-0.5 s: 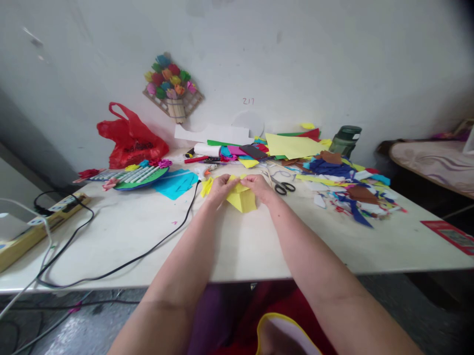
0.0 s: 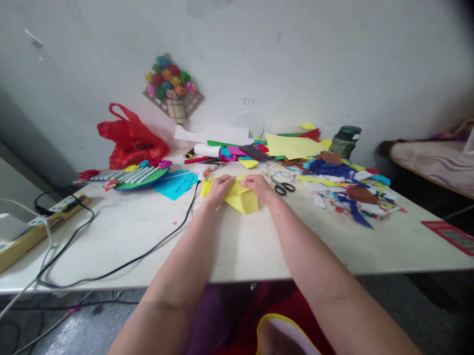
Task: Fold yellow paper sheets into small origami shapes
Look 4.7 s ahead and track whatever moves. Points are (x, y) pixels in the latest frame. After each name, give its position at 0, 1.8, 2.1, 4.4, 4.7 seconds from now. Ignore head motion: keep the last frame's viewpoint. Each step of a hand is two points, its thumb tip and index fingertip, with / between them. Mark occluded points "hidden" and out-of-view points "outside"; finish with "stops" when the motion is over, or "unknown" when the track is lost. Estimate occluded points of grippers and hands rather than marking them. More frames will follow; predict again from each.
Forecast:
left hand: (235, 179)/(232, 186) (224, 170)/(227, 179) (231, 175)/(230, 182) (238, 183)/(236, 185) (237, 182)/(235, 185)
right hand: (240, 183)/(243, 187) (245, 181)/(241, 175) (245, 182)/(240, 176) (243, 182)/(245, 186) (242, 181)/(245, 186)

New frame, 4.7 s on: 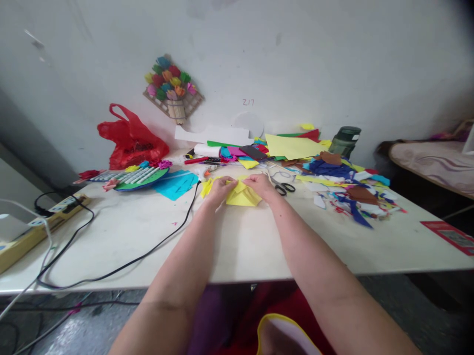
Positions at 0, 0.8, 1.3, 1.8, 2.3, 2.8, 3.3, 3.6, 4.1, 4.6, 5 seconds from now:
folded yellow origami paper: (241, 194) (236, 173) (238, 180) (237, 187) (239, 187) (239, 190) stops
left hand: (238, 183)/(236, 185) (223, 171)/(224, 172) (231, 175)/(228, 179) (231, 177)/(229, 182) (234, 181)/(229, 184) (233, 182)/(230, 183) (231, 184)/(231, 181) (230, 183)/(231, 179) (229, 181)/(231, 180) (233, 183)/(232, 176) (234, 182)/(230, 171)
right hand: (242, 181)/(246, 186) (236, 179)/(237, 183) (238, 181)/(244, 187) (239, 182)/(247, 188) (243, 181)/(247, 185) (243, 183)/(246, 186) (246, 183)/(242, 180) (248, 182)/(242, 179) (249, 182)/(243, 182) (243, 181)/(241, 181) (243, 182)/(239, 175)

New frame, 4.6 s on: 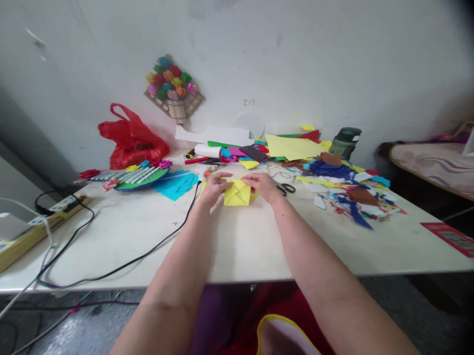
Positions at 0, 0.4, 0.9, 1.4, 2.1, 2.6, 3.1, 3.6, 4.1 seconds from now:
left hand: (234, 184)/(232, 177) (234, 182)/(230, 172) (235, 183)/(232, 173) (237, 183)/(235, 177) (234, 179)/(227, 185) (236, 183)/(234, 184) (236, 181)/(232, 185) (231, 176)/(228, 180) (236, 185)/(234, 183)

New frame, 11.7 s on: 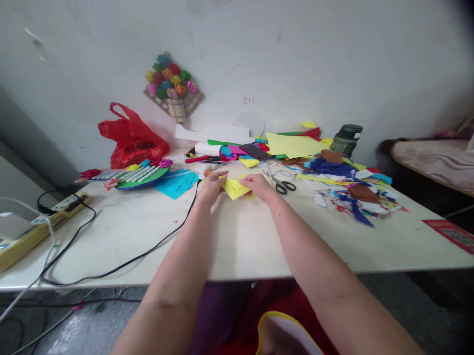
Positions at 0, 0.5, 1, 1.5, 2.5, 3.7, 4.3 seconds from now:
folded yellow origami paper: (236, 188) (235, 186) (235, 187) (235, 187) (237, 181) (238, 183) (240, 179)
left hand: (229, 175)/(229, 174) (236, 178)/(232, 179) (235, 181)/(233, 181) (236, 180)/(236, 180) (235, 177)/(235, 179) (237, 182)/(233, 182) (237, 183)/(237, 183)
right hand: (237, 182)/(241, 186) (238, 174)/(239, 183) (236, 183)/(241, 188) (237, 184)/(242, 189) (238, 175)/(238, 179) (241, 181)/(248, 185) (245, 173)/(245, 174)

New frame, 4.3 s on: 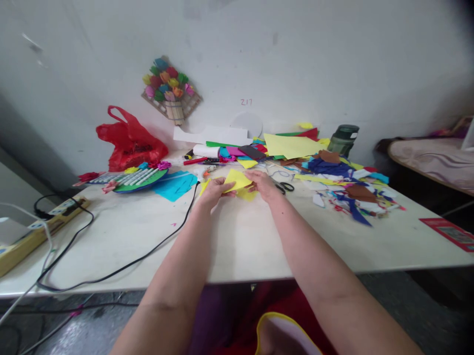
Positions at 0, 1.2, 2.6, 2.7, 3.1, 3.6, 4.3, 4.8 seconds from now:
right hand: (243, 175)/(243, 176) (240, 182)/(241, 187) (244, 182)/(238, 180) (244, 182)/(238, 180) (243, 177)/(240, 183) (239, 183)/(240, 186) (238, 184)/(243, 187) (238, 185)/(244, 188)

